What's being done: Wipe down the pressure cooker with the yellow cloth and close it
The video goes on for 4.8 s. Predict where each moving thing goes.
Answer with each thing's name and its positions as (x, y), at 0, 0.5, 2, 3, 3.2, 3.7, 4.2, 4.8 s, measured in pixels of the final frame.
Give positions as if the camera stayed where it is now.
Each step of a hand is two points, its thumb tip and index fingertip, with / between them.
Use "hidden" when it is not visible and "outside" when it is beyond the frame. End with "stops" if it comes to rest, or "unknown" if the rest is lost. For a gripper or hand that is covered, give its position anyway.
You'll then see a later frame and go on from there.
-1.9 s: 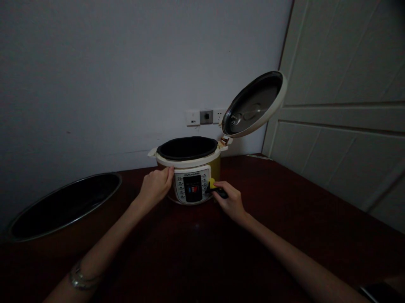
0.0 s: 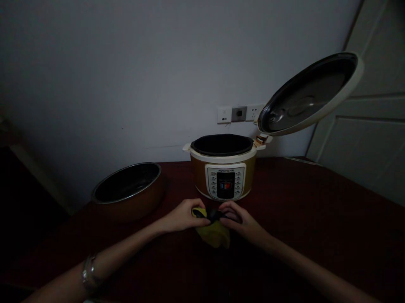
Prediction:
yellow and black cloth: (213, 227) (185, 170) (203, 195) (195, 196) (196, 196) (209, 202) (227, 209) (248, 215)
left hand: (208, 221)/(203, 214) (181, 164)/(183, 163) (197, 178)/(207, 180) (193, 197)/(192, 189) (194, 198)/(193, 188) (207, 200)/(198, 202) (223, 205)/(214, 210) (240, 213)/(238, 208)
right hand: (221, 220)/(221, 212) (261, 211)/(258, 207) (259, 220)/(254, 215) unknown

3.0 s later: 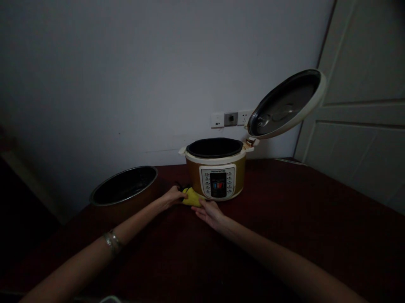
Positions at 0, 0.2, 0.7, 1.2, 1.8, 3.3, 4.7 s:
yellow and black cloth: (191, 197) (191, 197) (204, 202) (221, 208) (238, 211) (208, 207) (213, 202)
left hand: (189, 197)/(187, 190) (189, 199)/(189, 190) (202, 200)/(194, 202) (217, 205)/(209, 209) (231, 209)/(230, 205) (200, 154)/(196, 166) (204, 160)/(198, 170)

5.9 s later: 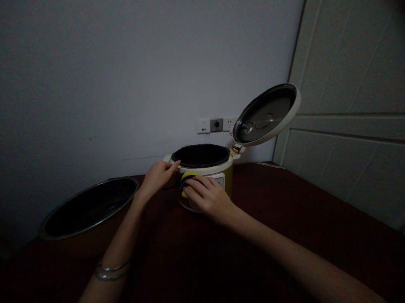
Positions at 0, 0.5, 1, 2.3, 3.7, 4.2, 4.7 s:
yellow and black cloth: (187, 183) (203, 180) (228, 188) (168, 150) hidden hidden (171, 191)
left hand: (181, 163)/(175, 178) (173, 158)/(171, 176) (187, 161)/(186, 167) (168, 151)/(166, 152) unknown
right hand: (191, 198)/(185, 193) (217, 189)/(200, 183) (235, 194)/(228, 174) (231, 154)/(228, 144) (233, 155)/(230, 146) stops

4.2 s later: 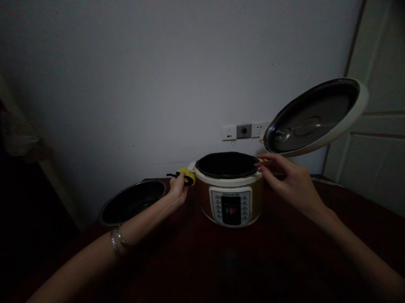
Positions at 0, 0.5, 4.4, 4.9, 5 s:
yellow and black cloth: hidden (195, 197) (278, 257) stops

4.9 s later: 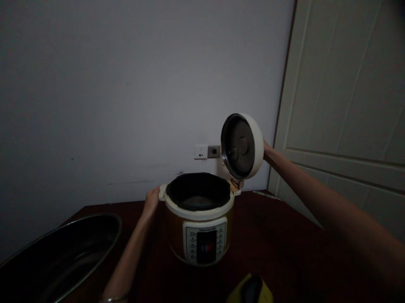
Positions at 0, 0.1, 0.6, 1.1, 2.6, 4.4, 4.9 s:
white and brown pressure cooker lid: hidden hidden (219, 153) (204, 168) (199, 185) (201, 188) (201, 188)

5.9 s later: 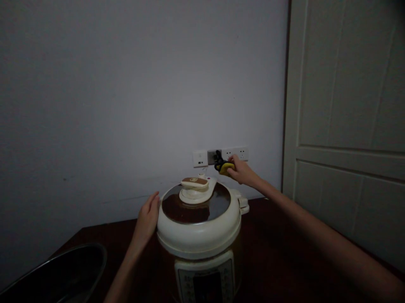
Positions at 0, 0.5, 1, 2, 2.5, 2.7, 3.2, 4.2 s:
yellow and black cloth: (224, 166) (213, 172) (221, 180) (218, 179) (201, 206) (205, 207) (219, 176) (221, 195)
left hand: (156, 197)/(159, 193) (157, 199)/(162, 195) (159, 200)/(163, 194) (161, 200)/(166, 195) stops
right hand: (232, 168)/(230, 161) (211, 174)/(210, 181) (218, 181)/(218, 190) (215, 184)/(215, 188) (199, 220)/(196, 207) (201, 222)/(196, 206) (216, 181)/(219, 187) (216, 208)/(212, 195)

